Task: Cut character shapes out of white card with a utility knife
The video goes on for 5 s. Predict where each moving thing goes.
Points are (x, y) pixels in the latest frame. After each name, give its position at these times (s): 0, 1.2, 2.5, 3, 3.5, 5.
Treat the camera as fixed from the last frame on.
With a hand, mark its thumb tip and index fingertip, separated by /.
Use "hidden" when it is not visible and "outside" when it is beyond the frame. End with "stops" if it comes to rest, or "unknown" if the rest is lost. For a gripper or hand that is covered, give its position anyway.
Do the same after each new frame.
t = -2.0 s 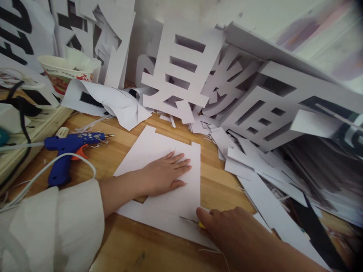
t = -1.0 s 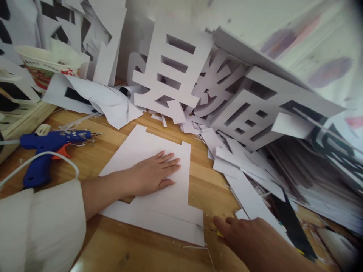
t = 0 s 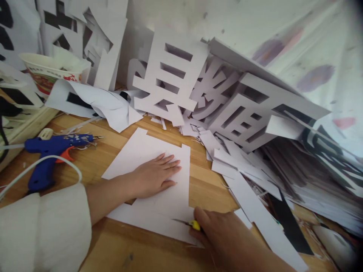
white card character cutout: (155, 186) (155, 186) (151, 177) (157, 187) (159, 200) (155, 200)
yellow and black utility knife: (209, 231) (183, 224) (216, 217) (217, 205) (224, 207) (201, 212)
left hand: (177, 182)/(181, 168) (176, 184)/(181, 168) (168, 168)/(171, 157) (173, 186)/(182, 164) (171, 205)/(182, 174) (170, 170)/(177, 158)
right hand: (197, 228)/(201, 230) (180, 219)/(176, 222) (203, 209)/(207, 215) (202, 198)/(207, 202) (209, 199)/(210, 199) (187, 205)/(193, 217)

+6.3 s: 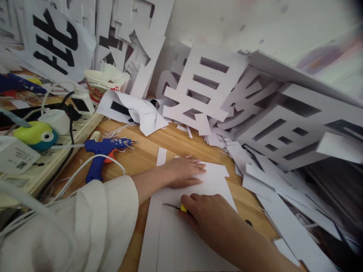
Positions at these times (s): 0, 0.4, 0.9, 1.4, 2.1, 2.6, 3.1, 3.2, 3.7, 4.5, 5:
yellow and black utility knife: (204, 214) (205, 214) (209, 215) (216, 219) (225, 221) (228, 226) (222, 223) (216, 223) (210, 220) (212, 220) (226, 224)
right hand: (184, 210)/(190, 215) (187, 210)/(190, 215) (188, 208)/(189, 213) (195, 212)/(197, 218) (198, 220)/(194, 204) (199, 223)/(194, 207) (198, 216)/(206, 224) (194, 217)/(202, 225) (188, 212)/(193, 219) (193, 213)/(193, 221) (200, 215)/(201, 221)

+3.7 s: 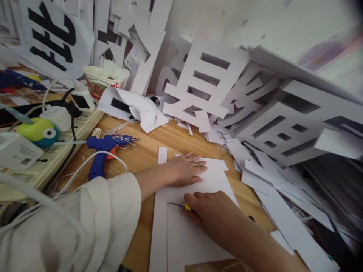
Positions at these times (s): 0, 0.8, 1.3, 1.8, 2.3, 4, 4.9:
white card character cutout: (191, 213) (191, 213) (191, 213) (191, 213) (191, 213) (191, 213) (194, 196)
yellow and black utility knife: (210, 213) (212, 213) (225, 216) (228, 221) (230, 225) (220, 217) (262, 226)
right hand: (189, 206)/(194, 212) (194, 207)/(194, 214) (200, 209)/(201, 214) (202, 211)/(204, 218) (206, 214)/(207, 218) (193, 209)/(189, 192) (243, 210)/(246, 214)

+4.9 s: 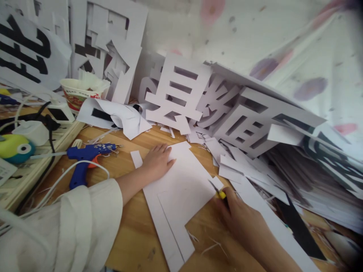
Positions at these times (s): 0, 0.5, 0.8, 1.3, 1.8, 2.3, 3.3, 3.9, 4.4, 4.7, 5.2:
white card character cutout: (173, 192) (177, 187) (174, 183) (176, 165) (179, 164) (189, 169) (193, 176) (191, 169) (175, 152) (174, 138) (183, 144)
yellow and black utility knife: (233, 210) (236, 205) (241, 202) (250, 209) stops
small white card offcut strip: hidden hidden hidden (184, 202) (182, 200) (186, 208) (195, 204) (194, 203) (203, 213) (229, 174) hidden
left hand: (174, 159)/(171, 149) (173, 161)/(172, 149) (167, 154)/(163, 143) (155, 126)/(145, 121) (155, 128)/(146, 123) (162, 130)/(154, 127) (168, 137)/(162, 137) (163, 132)/(155, 126) (149, 123)/(141, 117) (143, 119)/(136, 117) (148, 122)/(142, 121)
right hand: (218, 199)/(222, 203) (221, 186)/(222, 176) (212, 184)/(211, 177) (198, 205)/(186, 201) (192, 202)/(178, 190) (192, 211)/(182, 212) (200, 201)/(190, 195) (201, 203)/(192, 199) (210, 209)/(210, 214) (234, 181)/(228, 179) (217, 199)/(206, 179)

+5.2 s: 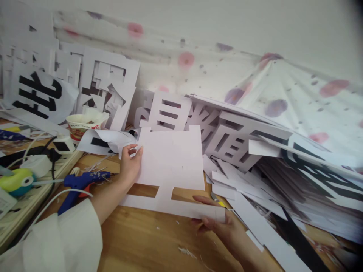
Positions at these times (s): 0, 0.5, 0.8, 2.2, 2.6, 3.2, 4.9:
white card character cutout: (170, 166) (187, 158) (185, 160) (209, 190) stops
yellow and black utility knife: (225, 209) (225, 209) (225, 209) hidden hidden (206, 227) hidden
left hand: (141, 147)/(137, 146) (163, 165)/(161, 152) (169, 169)/(159, 154) (180, 181)/(173, 174) (180, 183)/(175, 176) (180, 182)/(174, 178) (180, 182)/(174, 178)
right hand: (204, 217)/(195, 198) (213, 208)/(207, 198) (204, 216)/(198, 203) unknown

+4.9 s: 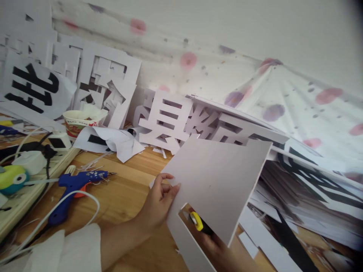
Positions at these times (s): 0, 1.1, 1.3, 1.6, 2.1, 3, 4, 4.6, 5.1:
white card character cutout: (209, 193) (173, 163) (173, 165) (162, 181) stops
yellow and black utility knife: hidden (229, 220) (231, 218) (229, 218) (226, 214) (221, 236) (219, 239) (216, 232) (218, 232)
left hand: (179, 183)/(173, 179) (165, 175)/(161, 164) (169, 179)/(164, 168) (196, 224)/(196, 202) (191, 222)/(194, 216) (199, 216)/(202, 209) (197, 214)/(197, 214) stops

